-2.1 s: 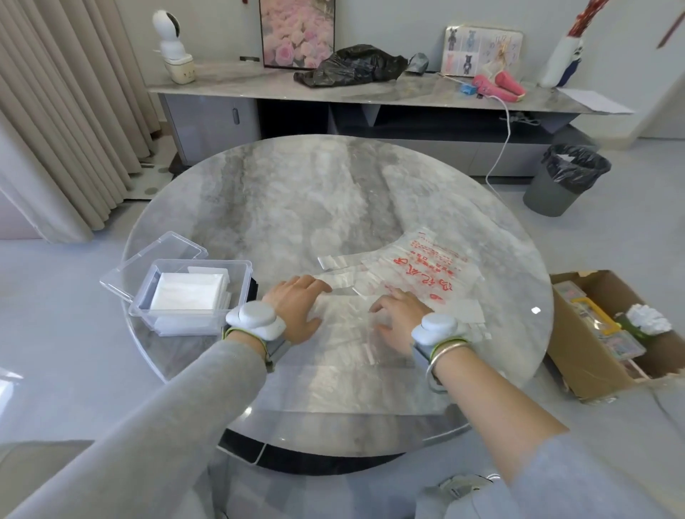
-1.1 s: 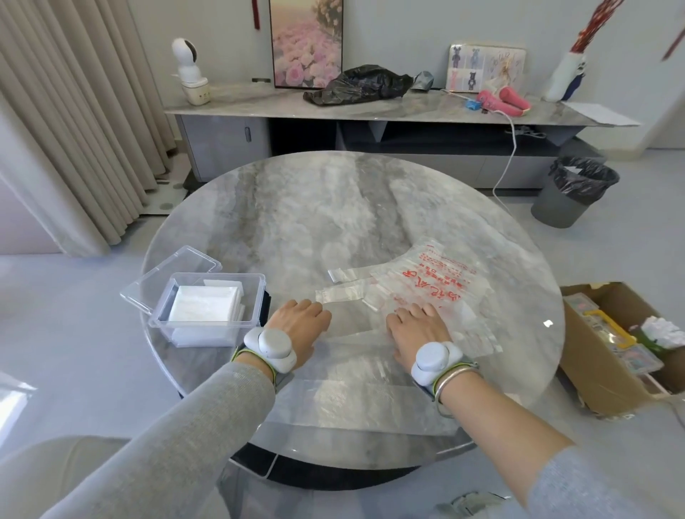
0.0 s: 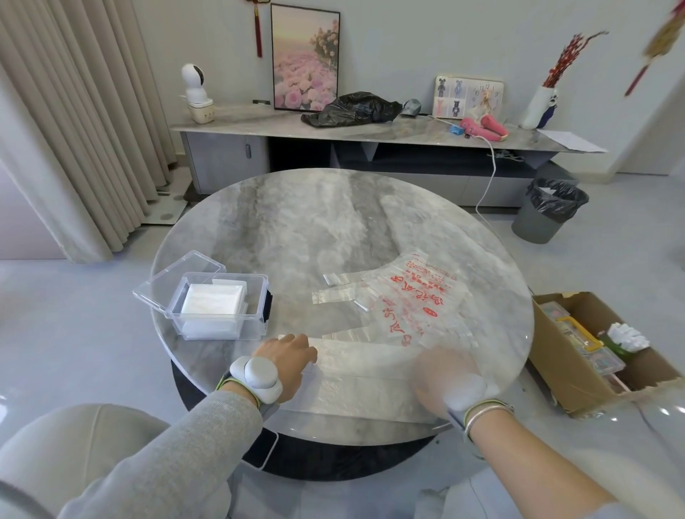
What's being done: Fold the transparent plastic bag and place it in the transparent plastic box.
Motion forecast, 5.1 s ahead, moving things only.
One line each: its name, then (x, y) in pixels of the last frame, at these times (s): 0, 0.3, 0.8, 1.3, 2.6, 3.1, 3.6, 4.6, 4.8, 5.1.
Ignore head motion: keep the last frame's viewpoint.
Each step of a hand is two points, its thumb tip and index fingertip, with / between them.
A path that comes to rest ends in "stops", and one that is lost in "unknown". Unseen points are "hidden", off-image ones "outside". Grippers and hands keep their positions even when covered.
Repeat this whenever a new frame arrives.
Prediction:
transparent plastic bag: (369, 380) (368, 380) (365, 362) (356, 360) (371, 356) (365, 366) (360, 345) (341, 361) (338, 349) (336, 343)
left hand: (302, 362)/(320, 349) (315, 371)/(331, 355) (329, 404)/(323, 366) (298, 346)/(296, 333) (334, 383)/(328, 347) (332, 388)/(332, 344) (332, 380)/(329, 336) (341, 395)/(336, 350) (341, 398)/(336, 348) (338, 401)/(334, 343)
right hand: (413, 381)/(415, 357) (363, 419)/(355, 385) (372, 377)/(363, 364) (374, 349)/(370, 333) (374, 363)/(395, 338) (382, 367)/(388, 351) (370, 359)/(395, 352) (366, 346)/(374, 350) (369, 336)/(368, 345) (357, 338)/(351, 353)

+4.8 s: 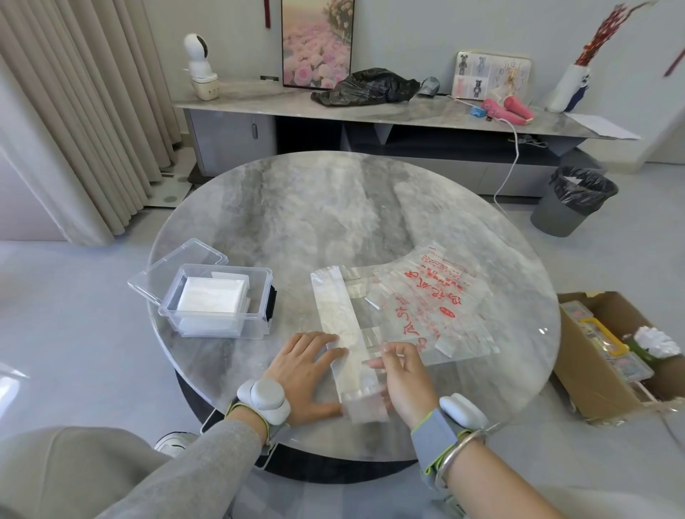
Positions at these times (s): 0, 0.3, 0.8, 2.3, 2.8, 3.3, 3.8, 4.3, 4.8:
transparent plastic bag: (348, 353) (346, 346) (345, 345) (358, 353) (360, 345) (355, 348) (346, 346) stops
left hand: (350, 407)/(346, 350) (347, 410)/(343, 344) (312, 384)/(344, 358) (340, 384)/(335, 370) (337, 364)/(336, 362) (333, 360)/(329, 351) (334, 386)/(348, 352) (333, 389)/(343, 359) (319, 366)/(342, 330)
right hand: (383, 341)/(381, 350) (369, 342)/(362, 357) (364, 355)/(359, 343) (372, 366)/(367, 369) (357, 375)/(364, 371) (360, 367)/(379, 344) (354, 371)/(366, 350) (358, 369)/(371, 343) (372, 390)/(360, 387)

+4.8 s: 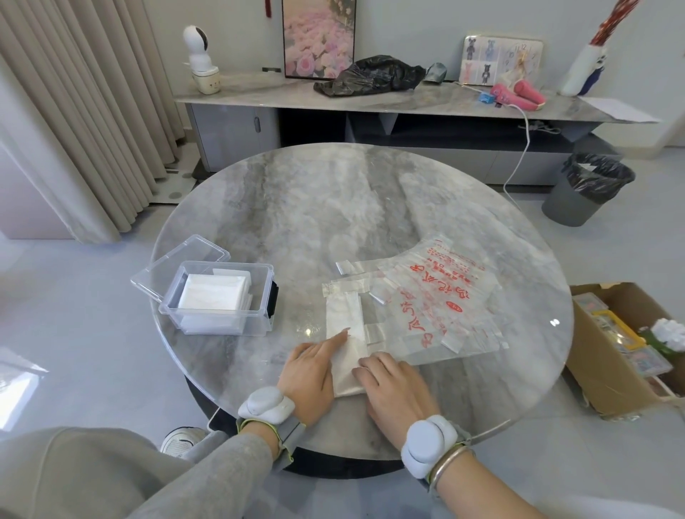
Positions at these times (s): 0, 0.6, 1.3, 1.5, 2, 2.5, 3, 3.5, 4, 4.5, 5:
transparent plastic bag: (346, 342) (348, 356) (342, 352) (341, 355) (337, 358) (340, 363) (344, 365) (345, 364) (321, 354) (278, 339) (212, 304)
left hand: (322, 363)/(345, 326) (326, 380)/(334, 353) (324, 351)/(320, 359) (326, 352)/(319, 359) (326, 368)/(310, 378) (322, 372)/(335, 340) (333, 372)/(335, 340) (336, 380)/(336, 347) (322, 338)/(319, 310) (273, 319)/(272, 320) (223, 290)/(221, 293)
right hand: (376, 387)/(363, 384) (367, 363)/(368, 364) (351, 353)/(362, 351) (349, 355)/(363, 339) (345, 356)/(353, 340) (346, 355)/(357, 324) (365, 409)/(362, 388) (353, 366)/(359, 376) (341, 357)/(346, 361) (327, 324)/(324, 323) (261, 288)/(283, 285)

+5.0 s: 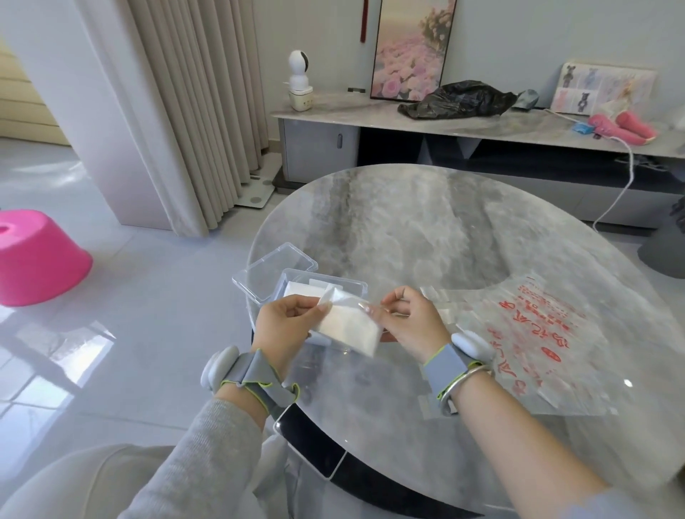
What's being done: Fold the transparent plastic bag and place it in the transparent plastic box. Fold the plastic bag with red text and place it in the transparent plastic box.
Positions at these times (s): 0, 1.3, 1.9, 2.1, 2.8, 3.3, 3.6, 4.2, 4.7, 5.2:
transparent plastic bag: (348, 322) (308, 299) stops
plastic bag with red text: (530, 342) (530, 342) (530, 342) (530, 342) (530, 342) (530, 342) (530, 342) (511, 347) (501, 359) (487, 383)
left hand: (328, 302)/(325, 305) (300, 315)/(308, 303) (299, 306)/(302, 317) (299, 307)/(302, 319) (298, 313)/(301, 308) (297, 313)/(302, 305) (364, 325)/(370, 311) (457, 431)/(460, 400) (452, 420)/(453, 391) (451, 435)/(445, 387)
right hand: (363, 306)/(385, 306) (324, 300)/(337, 283) (319, 305)/(331, 314) (319, 303)/(330, 316) (339, 297)/(333, 292) (350, 304)/(344, 289) (431, 344)/(425, 314) (515, 423)/(516, 374) (507, 456)/(487, 404) (464, 411)/(454, 381)

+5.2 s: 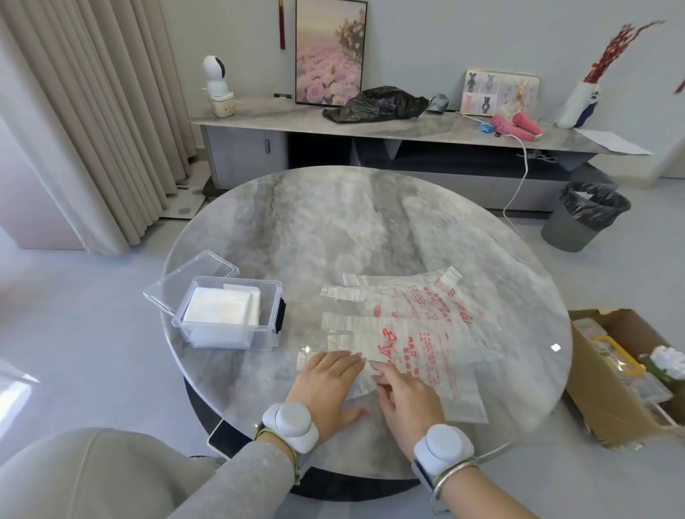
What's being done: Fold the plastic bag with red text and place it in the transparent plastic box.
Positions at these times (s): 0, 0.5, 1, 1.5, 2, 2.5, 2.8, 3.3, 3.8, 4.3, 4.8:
plastic bag with red text: (401, 362) (378, 368) (375, 383) (377, 380) (379, 381) (380, 384) (380, 385) (380, 386) (380, 390) (379, 393) (377, 387)
left hand: (366, 414)/(362, 371) (322, 396)/(324, 397) (329, 421)/(327, 407) (323, 380)/(318, 381) (317, 384)/(312, 379) (345, 406)/(354, 371) (341, 408)/(343, 376) (342, 424)/(356, 390) (336, 440)/(356, 415) (354, 359)/(359, 333) (352, 347)/(360, 332)
right hand: (377, 389)/(366, 363) (389, 443)/(387, 419) (380, 419)/(382, 418) (416, 389)/(430, 412) (425, 412)/(441, 425) (422, 420)/(444, 433) (425, 416)/(440, 396) (369, 436)/(391, 436) (372, 446)/(394, 445) (397, 365)/(397, 340) (398, 353)/(396, 342)

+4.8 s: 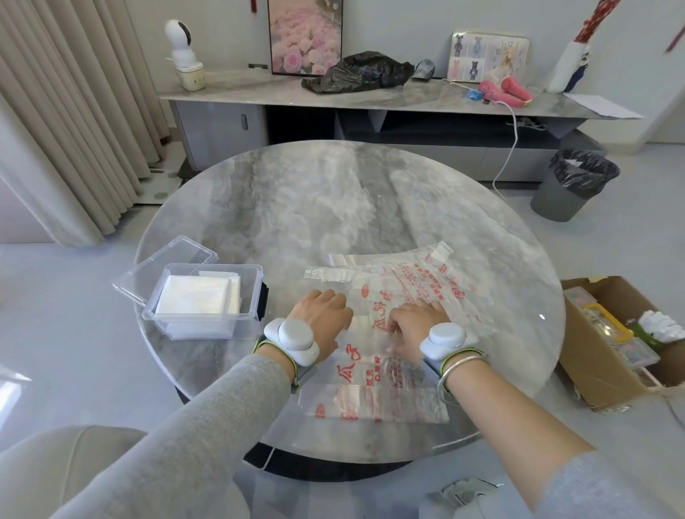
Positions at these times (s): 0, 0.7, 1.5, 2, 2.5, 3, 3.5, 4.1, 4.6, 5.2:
plastic bag with red text: (369, 369) (363, 378) (362, 382) (366, 384) stops
left hand: (341, 330)/(350, 314) (307, 392)/(333, 380) (330, 386)/(339, 370) (335, 405)/(338, 379) (336, 403)/(339, 378) (336, 400)/(339, 378) (335, 400)/(340, 377) (336, 400)/(341, 378) (337, 401)/(341, 378) (352, 370)/(351, 337)
right hand: (389, 334)/(387, 322) (414, 397)/(395, 374) (421, 407)/(403, 381) (422, 383)/(408, 367) (430, 371)/(421, 358) (402, 363)/(391, 347) (420, 395)/(405, 375) (401, 357)/(385, 340) (402, 360)/(402, 360) (385, 381)/(391, 346)

